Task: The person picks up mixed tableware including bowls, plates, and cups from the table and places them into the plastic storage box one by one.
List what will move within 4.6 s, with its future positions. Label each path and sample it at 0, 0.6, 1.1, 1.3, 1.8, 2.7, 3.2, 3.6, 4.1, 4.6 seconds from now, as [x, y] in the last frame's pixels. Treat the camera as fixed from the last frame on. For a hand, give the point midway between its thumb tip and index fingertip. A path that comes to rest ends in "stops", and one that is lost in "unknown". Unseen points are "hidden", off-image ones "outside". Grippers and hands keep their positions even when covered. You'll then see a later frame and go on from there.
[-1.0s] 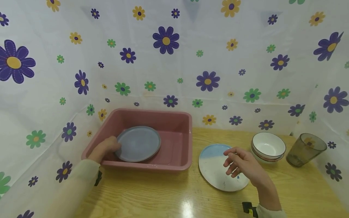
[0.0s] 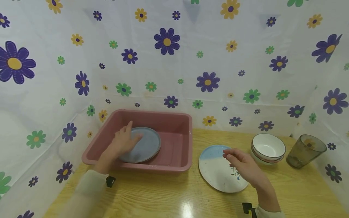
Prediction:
left hand: [133, 127] [156, 135] [166, 143] unknown
right hand: [217, 150] [214, 150] [213, 150] [213, 150] [214, 151] [222, 153] [224, 155] [225, 157] [226, 158] [234, 158]

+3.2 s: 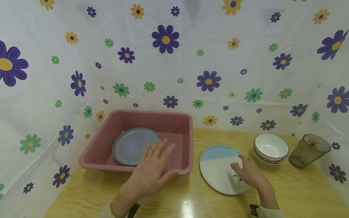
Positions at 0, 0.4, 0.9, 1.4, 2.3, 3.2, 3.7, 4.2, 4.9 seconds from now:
blue and white plate with sprig pattern: [226, 170] [226, 170] [226, 170] [226, 170] [226, 170] [226, 169] [226, 168] [226, 164] [225, 162]
right hand: [226, 156] [226, 158] [227, 158] [235, 158] [242, 171] [242, 171] [241, 166] [238, 158] [236, 154]

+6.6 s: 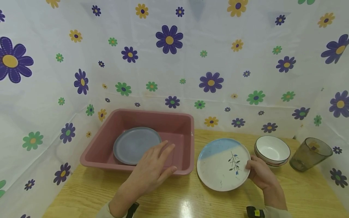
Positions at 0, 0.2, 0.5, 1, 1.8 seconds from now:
right hand: [232, 157] [230, 153] [231, 148] [230, 150] [237, 146]

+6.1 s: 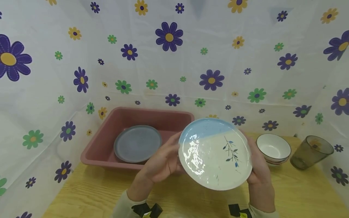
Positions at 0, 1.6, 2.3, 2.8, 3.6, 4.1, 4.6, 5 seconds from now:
blue and white plate with sprig pattern: [215, 154] [215, 156] [213, 155] [210, 152] [201, 144] [190, 137] [179, 130] [171, 127]
left hand: [178, 134] [179, 142] [178, 142] [175, 140] [166, 135] [158, 130] [148, 127] [141, 125]
right hand: [232, 130] [232, 132] [228, 132] [231, 137] [229, 138] [228, 138] [229, 139] [231, 140]

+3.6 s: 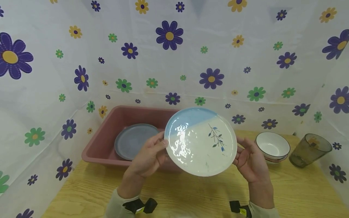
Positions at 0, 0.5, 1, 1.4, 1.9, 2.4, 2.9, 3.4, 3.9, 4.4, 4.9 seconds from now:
blue and white plate with sprig pattern: [201, 142] [191, 135] [179, 128] [171, 125] [162, 121] [152, 119] [146, 119] [144, 119] [140, 121] [139, 124] [137, 127]
left hand: [167, 133] [158, 128] [149, 125] [141, 123] [134, 121] [128, 119] [122, 119] [120, 119] [119, 120] [119, 122] [118, 125]

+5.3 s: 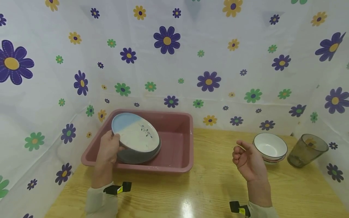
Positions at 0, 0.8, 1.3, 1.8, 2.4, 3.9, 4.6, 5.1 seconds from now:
blue and white plate with sprig pattern: [135, 133] [136, 136] [136, 136] [136, 137] [135, 137] [134, 140] stops
left hand: [116, 130] [118, 132] [117, 133] [117, 134] [115, 136] [112, 143] stops

